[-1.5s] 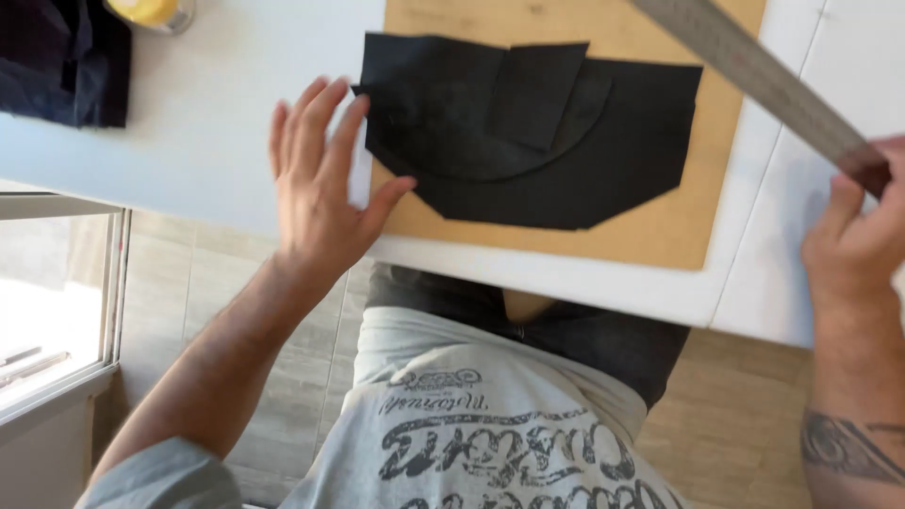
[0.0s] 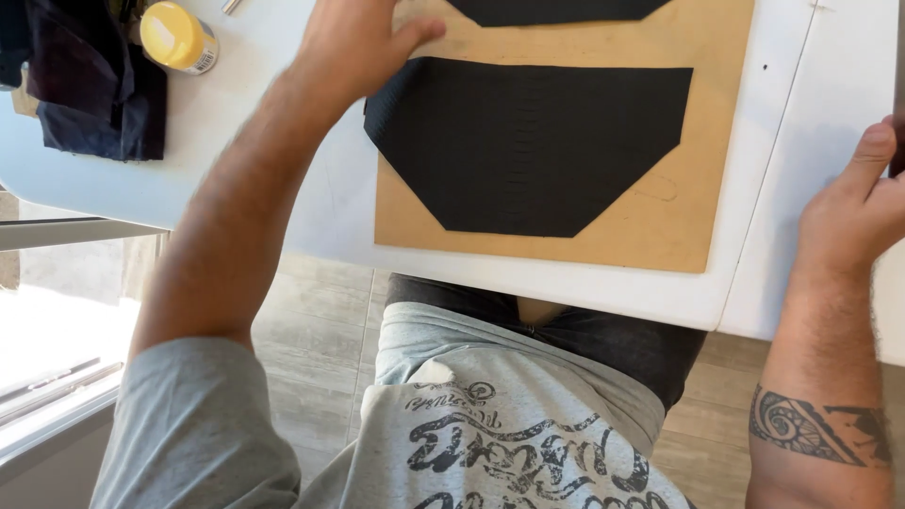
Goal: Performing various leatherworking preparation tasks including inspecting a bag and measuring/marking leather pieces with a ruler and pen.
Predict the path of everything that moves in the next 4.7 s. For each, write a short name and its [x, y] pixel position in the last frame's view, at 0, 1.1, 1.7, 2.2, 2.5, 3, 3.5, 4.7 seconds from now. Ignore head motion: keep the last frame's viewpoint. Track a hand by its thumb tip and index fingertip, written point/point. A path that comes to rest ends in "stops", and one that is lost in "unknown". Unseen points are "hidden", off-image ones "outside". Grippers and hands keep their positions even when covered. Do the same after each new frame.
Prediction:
steel ruler: hidden [795, 50] [611, 111] [619, 119] [612, 108] stops
black leather panel with cut corners: [526, 141] [563, 152] [559, 150] stops
left hand: [430, 49]/[413, 24] [442, 93]/[430, 35] [450, 118]/[435, 30] [446, 98]/[442, 51] [444, 88]/[441, 67] [442, 85]/[437, 56] [442, 96]/[423, 50] [440, 84]/[421, 51]
right hand: [889, 132]/[886, 125] [816, 141]/[855, 113] [706, 134]/[736, 109] [691, 134]/[727, 102] [709, 126]/[743, 101] [769, 146]/[759, 117] [768, 153]/[767, 120] [723, 138]/[744, 119]

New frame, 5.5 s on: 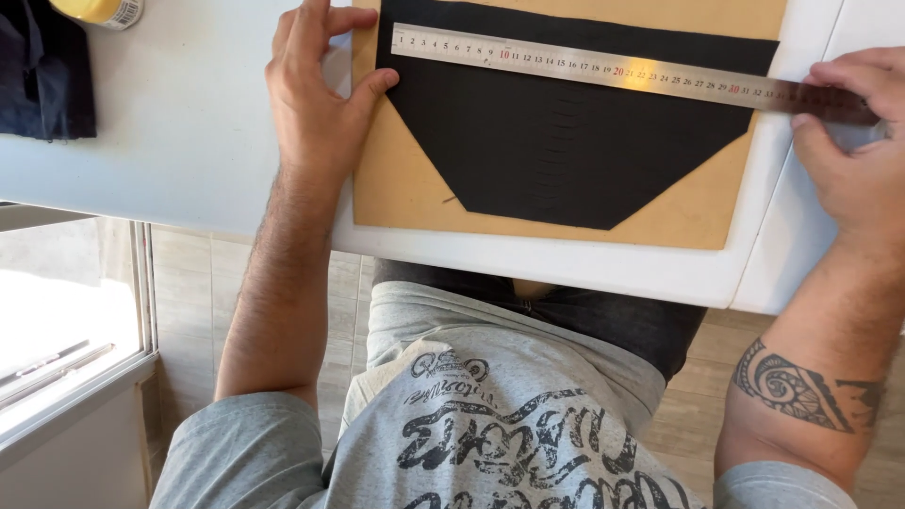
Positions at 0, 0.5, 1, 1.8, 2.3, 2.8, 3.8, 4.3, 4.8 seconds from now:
steel ruler: [625, 72] [621, 87] [607, 84] outside outside [851, 143] [646, 220] [636, 228] [635, 226]
black leather panel with cut corners: [563, 113] [563, 113] [563, 113] [549, 97] [530, 107] [502, 122] [524, 102] stops
left hand: [397, 74]/outside [407, 79]/outside [398, 76]/outside [694, 109]/[732, 89] unknown
right hand: [804, 114]/[813, 72] [797, 130]/[819, 90] [778, 108]/[797, 82] outside outside outside [625, 379]/[656, 321] [608, 376]/[640, 324] [610, 374]/[639, 323]

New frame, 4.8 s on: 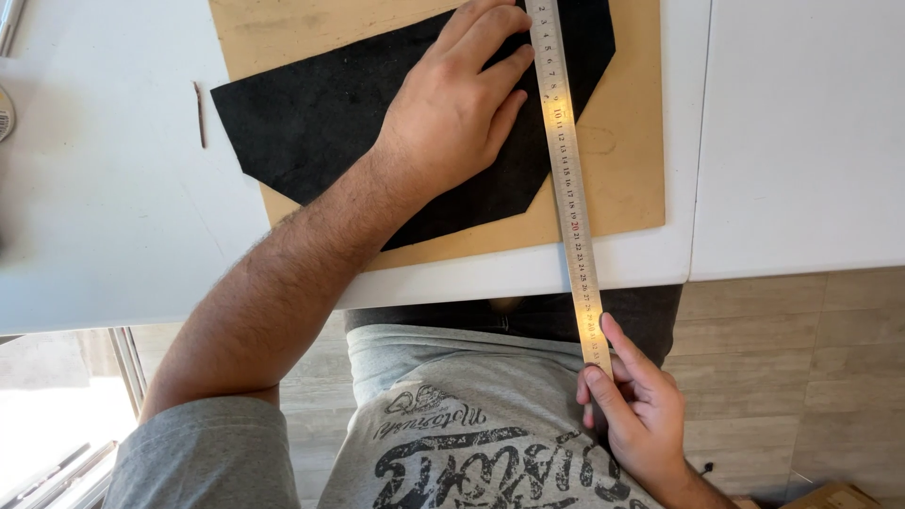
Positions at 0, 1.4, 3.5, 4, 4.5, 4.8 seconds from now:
steel ruler: [575, 223] [577, 223] [584, 223] [586, 229] [594, 239] [590, 244]
right hand: [592, 373]/[609, 316] [598, 371]/[614, 314] [576, 133]/[558, 102] [580, 131]/[559, 104] [583, 140]/[562, 110] [575, 138]/[559, 109]

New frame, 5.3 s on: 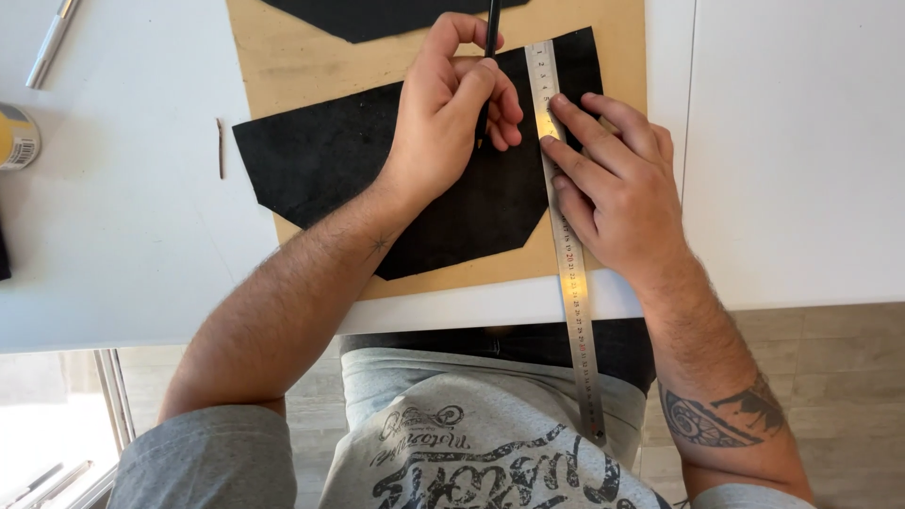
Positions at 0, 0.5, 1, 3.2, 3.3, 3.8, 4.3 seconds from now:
black ballpoint pen: [489, 49] [496, 56] [474, 68] [665, 36] [653, 37] [654, 77] [665, 41]
left hand: [487, 65]/[496, 54] [493, 69]/[505, 53] [470, 73]/[490, 43] [546, 138]/[540, 100] [558, 167]/[540, 137] [560, 198]/[550, 140] [552, 222]/[550, 139]
right hand: [557, 168]/[545, 142] [559, 166]/[540, 144] [572, 169]/[537, 142] outside/[694, 6] [693, 2]/[658, 25] [602, 65]/[594, 51] [602, 51]/[599, 61]

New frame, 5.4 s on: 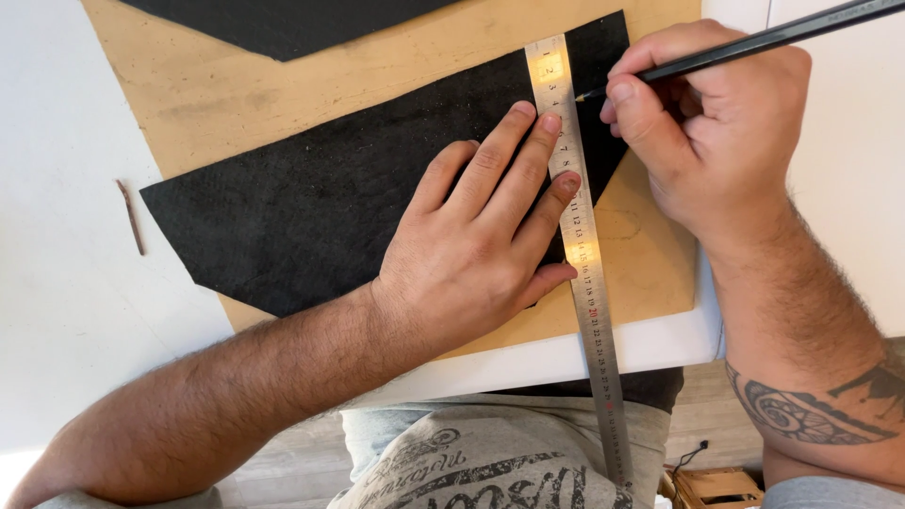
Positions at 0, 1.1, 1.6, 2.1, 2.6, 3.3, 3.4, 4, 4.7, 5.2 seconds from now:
steel ruler: [593, 312] [591, 311] [591, 310] [590, 310] [590, 309] [591, 311] [590, 314] [584, 306] outside [752, 198]
black leather panel with cut corners: [393, 195] [393, 195] [393, 195] [393, 195] [393, 195] [393, 195] [393, 195] [393, 195] [397, 199] [481, 168]
black ballpoint pen: [742, 48] [744, 43] [736, 45] [735, 46] [738, 46] [740, 48] [764, 37] [663, 444] [768, 466] [718, 457]
left hand: [579, 266]/[566, 176] [575, 266]/[565, 176] [575, 266]/[565, 175] [575, 266]/[564, 175] [575, 266]/[564, 175] [572, 267]/[566, 176] [569, 268]/[563, 178] [563, 263]/[555, 171] [338, 326]/[270, 252] [436, 313]/[358, 225]
right hand: [623, 63]/[617, 78] [632, 56]/[626, 69] [626, 57]/[620, 73] [621, 60]/[613, 77] [623, 57]/[617, 72] [629, 55]/[624, 70] [674, 36]/[666, 50] [625, 409]/[646, 397] [749, 418]/[785, 404] [681, 427]/[721, 406]

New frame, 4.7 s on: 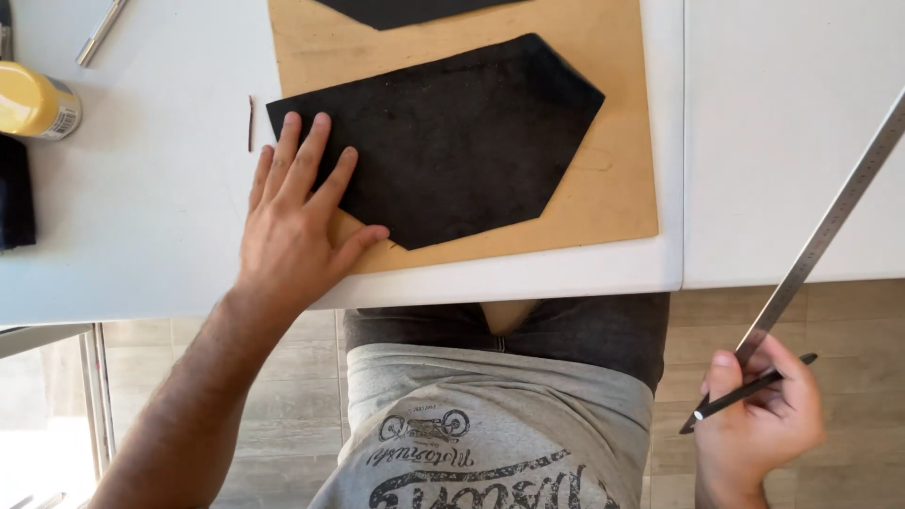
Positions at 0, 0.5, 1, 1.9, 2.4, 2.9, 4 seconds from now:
steel ruler: [834, 219] [705, 155] [671, 162] [650, 183] [668, 158] [522, 184] [694, 170]
black leather panel with cut corners: [445, 139] [510, 117] [510, 120] [418, 124] [499, 143] [524, 115] [529, 114]
black ballpoint pen: [747, 392] [701, 382] [714, 323] [731, 340] [704, 342] [615, 353] [729, 303]
left hand: [391, 223]/[355, 149] [468, 220]/[420, 140] [471, 213]/[413, 147] [521, 209]/[519, 134] [526, 179]/[534, 151] [505, 223]/[436, 129] [450, 193]/[421, 138]
right hand: [726, 349]/[754, 335] [668, 358]/[700, 336] [684, 306]/[709, 283] [700, 322]/[718, 299] [664, 322]/[693, 297] [581, 347]/[599, 310] [698, 287]/[719, 263]

